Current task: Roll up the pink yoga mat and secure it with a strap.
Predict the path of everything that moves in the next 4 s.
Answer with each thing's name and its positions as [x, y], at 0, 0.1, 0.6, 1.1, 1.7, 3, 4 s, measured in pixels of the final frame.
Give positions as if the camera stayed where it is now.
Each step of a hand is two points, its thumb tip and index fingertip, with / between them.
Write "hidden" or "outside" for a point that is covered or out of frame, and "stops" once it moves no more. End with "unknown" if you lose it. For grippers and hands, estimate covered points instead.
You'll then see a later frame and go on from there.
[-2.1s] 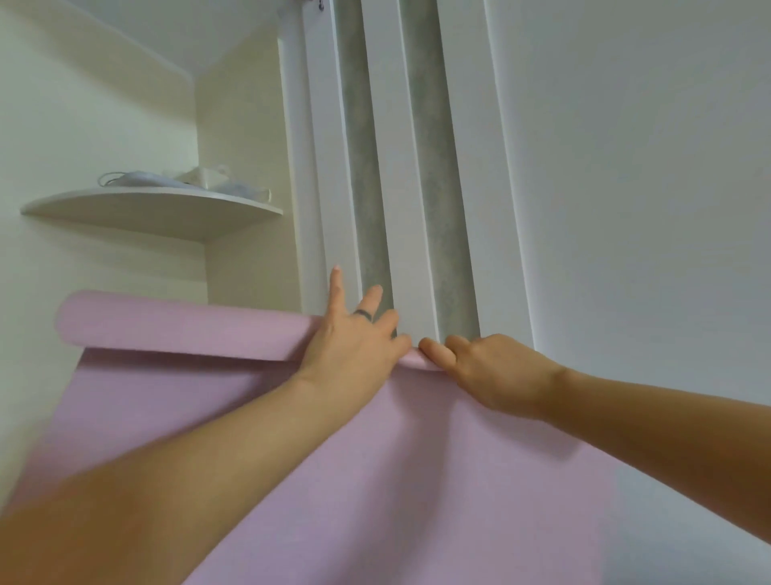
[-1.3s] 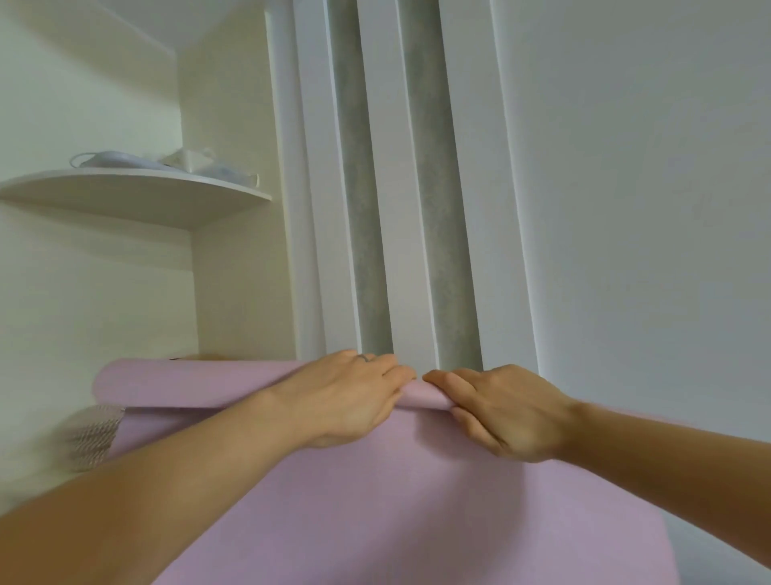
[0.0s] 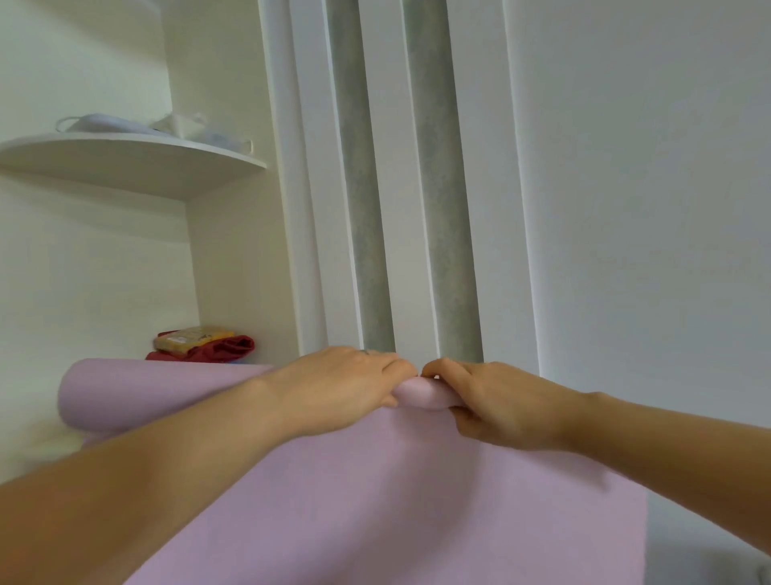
pink yoga mat: [398, 464] [393, 461] [403, 466] [404, 463] [417, 449] [327, 548] [328, 564]
left hand: [405, 393]/[417, 375] [396, 378]/[412, 365] [385, 380]/[410, 362] [406, 414]/[415, 395] [378, 352]/[411, 346] [407, 476]/[409, 464] [402, 499]/[401, 489]
right hand: [453, 402]/[422, 376] [455, 396]/[432, 378] [430, 414]/[428, 380] [442, 421]/[419, 393] [446, 404]/[444, 389] [424, 483]/[405, 452] [414, 510]/[418, 485]

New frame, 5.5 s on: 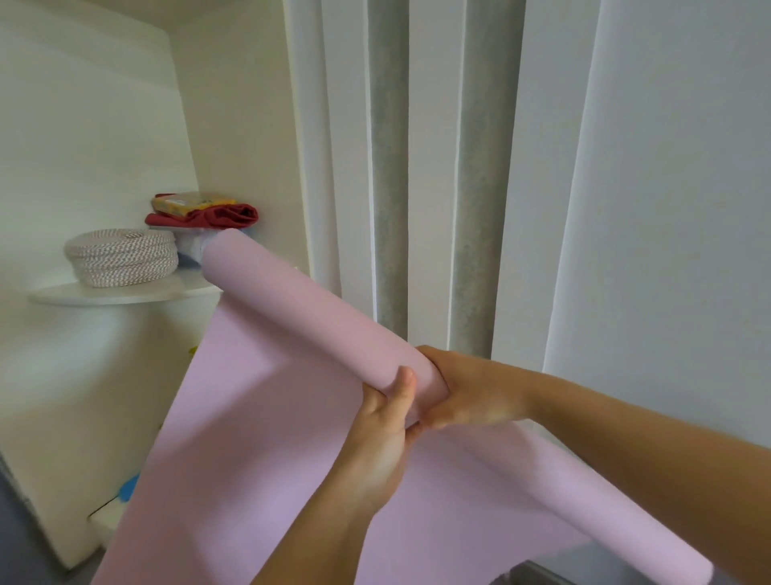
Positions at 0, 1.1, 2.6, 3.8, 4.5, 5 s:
pink yoga mat: [337, 404] [314, 428] [392, 475] outside [498, 554] [497, 578]
left hand: [413, 367]/[408, 343] [400, 379]/[395, 372] [376, 367]/[381, 374] [543, 527]/[532, 513] [411, 481]/[414, 479] [434, 456]/[439, 457]
right hand: [411, 428]/[387, 370] [397, 442]/[386, 369] [440, 483]/[452, 438] [552, 545]/[530, 546] [565, 474]/[559, 488] [520, 468]/[530, 487]

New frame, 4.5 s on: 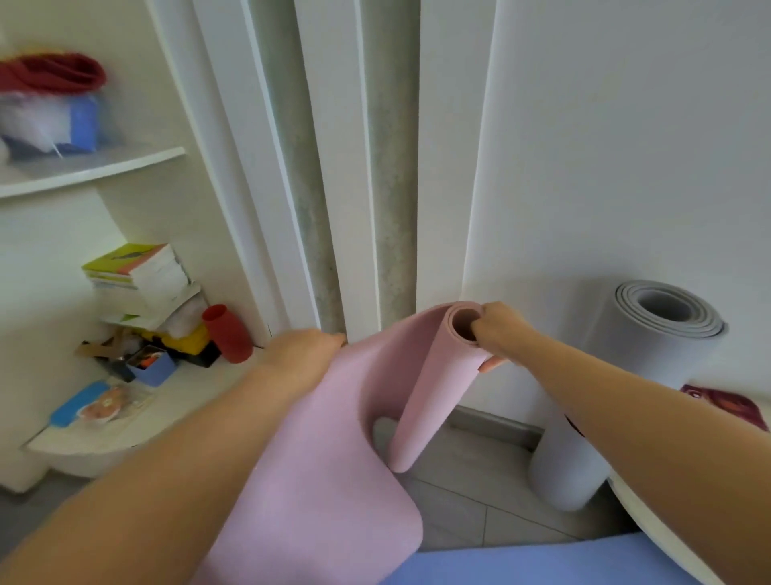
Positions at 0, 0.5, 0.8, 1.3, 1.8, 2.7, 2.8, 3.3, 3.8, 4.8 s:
pink yoga mat: [416, 404] [413, 424] [452, 431] [503, 438] [533, 449] [529, 446] [530, 443] [532, 453] [425, 425] [391, 440]
left hand: [328, 356]/[333, 354] [350, 329]/[358, 331] [380, 357]/[399, 336] [506, 361]/[509, 350] [544, 365]/[540, 352] [542, 376]/[519, 378] [540, 380]/[528, 388] [516, 395]/[486, 400] [425, 354]/[427, 363] [367, 370]/[362, 378]
right hand: [479, 327]/[473, 340] [436, 328]/[446, 343] [480, 364]/[481, 374] [534, 373]/[531, 379] [553, 377]/[545, 387] [558, 378]/[565, 393] [556, 381]/[559, 374] [543, 376]/[544, 374] [477, 360]/[477, 366] [411, 376]/[409, 366]

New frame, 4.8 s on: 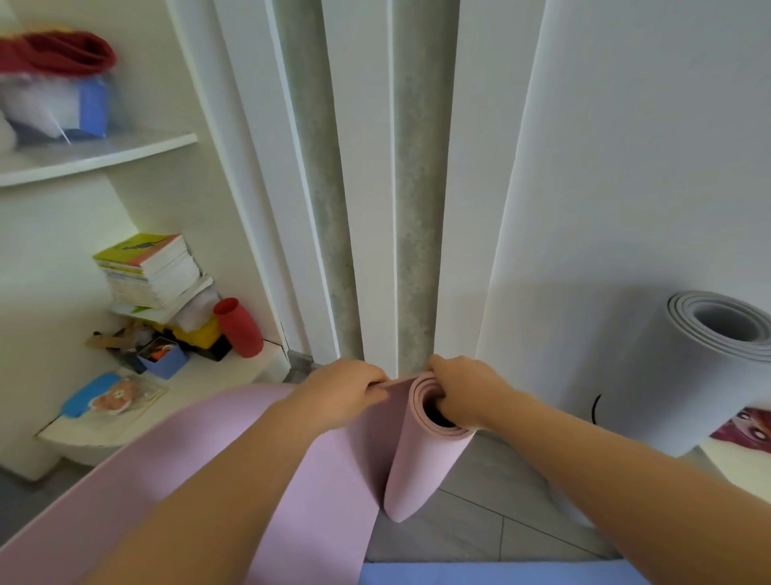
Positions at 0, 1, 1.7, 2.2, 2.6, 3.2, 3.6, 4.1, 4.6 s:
pink yoga mat: [416, 464] [418, 464] [433, 448] [444, 444] [447, 445] [462, 446] [465, 443] [484, 448] [483, 454]
left hand: [390, 386]/[384, 393] [429, 389]/[424, 376] [392, 372]/[380, 386] [440, 364]/[429, 395] [438, 379]/[432, 385] [414, 386]/[393, 403] [456, 372]/[450, 400] [479, 385]/[485, 391] [477, 397]/[470, 391]
right hand: [439, 393]/[435, 381] [423, 397]/[429, 393] [460, 375]/[471, 382] [477, 367]/[479, 346] [454, 388]/[448, 358] [477, 378]/[485, 381] [485, 365]/[490, 370] [478, 387]/[459, 361] [477, 373]/[499, 378]

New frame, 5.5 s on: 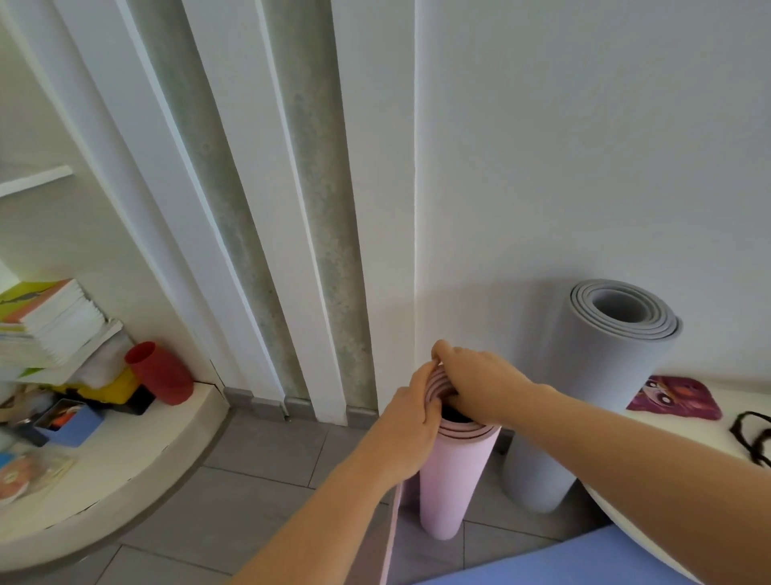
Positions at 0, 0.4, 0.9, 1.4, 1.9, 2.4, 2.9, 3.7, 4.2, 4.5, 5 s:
pink yoga mat: [449, 470] [455, 457] [455, 452] [457, 449] [458, 459] [466, 485] [383, 496] [363, 484] [362, 480] [362, 481] [369, 467]
left hand: [442, 395]/[442, 352] [444, 375]/[438, 337] [450, 367]/[452, 332] [449, 375]/[447, 337] [445, 381]/[429, 371] [440, 402]/[434, 405] [390, 415]/[398, 401] [321, 423]/[324, 432] [346, 396]/[326, 402] [339, 403]/[333, 400] [376, 409]/[347, 403]
right hand: [443, 386]/[433, 359] [461, 371]/[450, 366] [460, 365]/[458, 369] [463, 364]/[463, 364] [442, 374]/[448, 363] [473, 391]/[485, 395] [405, 431]/[415, 410] [391, 391]/[392, 369] [378, 404]/[389, 394] [350, 416]/[355, 385] [373, 374]/[390, 373]

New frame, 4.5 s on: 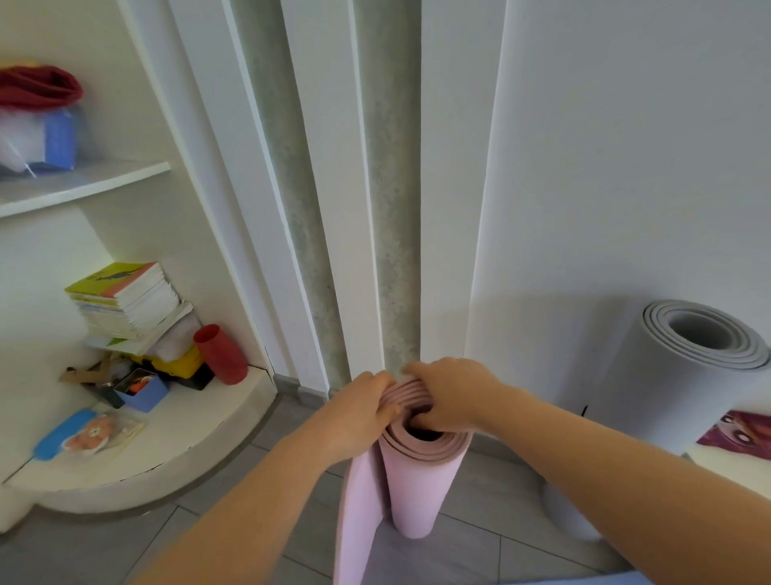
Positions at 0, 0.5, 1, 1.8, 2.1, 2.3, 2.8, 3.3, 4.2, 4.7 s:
pink yoga mat: [418, 476] [424, 464] [437, 483] [471, 490] [481, 497] [477, 504] [482, 513] [496, 526] [446, 462] [431, 516]
left hand: [400, 398]/[394, 395] [437, 408]/[403, 400] [417, 407]/[421, 404] [458, 406]/[452, 400] [478, 418]/[458, 418] [476, 423]/[453, 403] [478, 416]/[458, 401] [482, 444]/[475, 425] [438, 359]/[435, 350] [403, 415]/[378, 357]
right hand: [410, 412]/[414, 383] [432, 374]/[449, 375] [420, 405]/[424, 388] [465, 417]/[453, 340] [480, 402]/[473, 375] [486, 404]/[488, 383] [484, 415]/[491, 407] [487, 434]/[466, 375] [445, 338]/[466, 322] [407, 398]/[420, 381]

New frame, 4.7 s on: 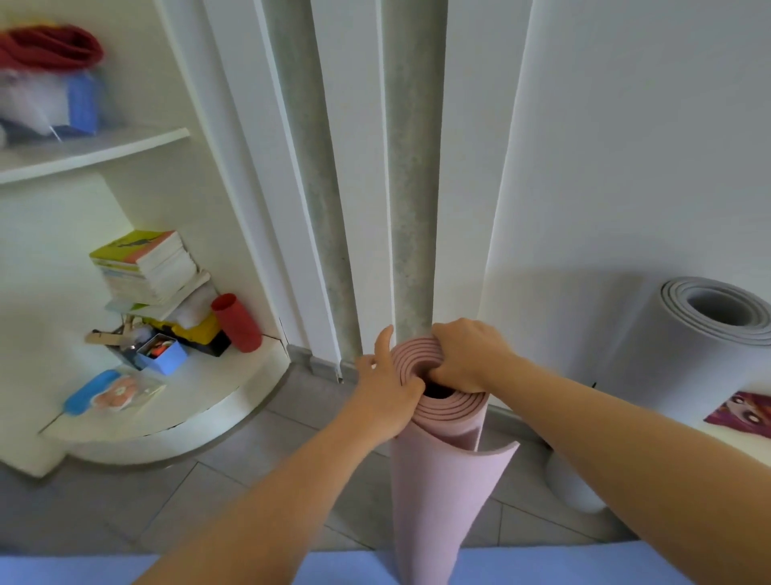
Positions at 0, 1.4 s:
pink yoga mat: [440, 470] [438, 444]
left hand: [417, 377]/[393, 321] [411, 348]/[413, 372]
right hand: [420, 362]/[433, 347] [476, 365]/[458, 323]

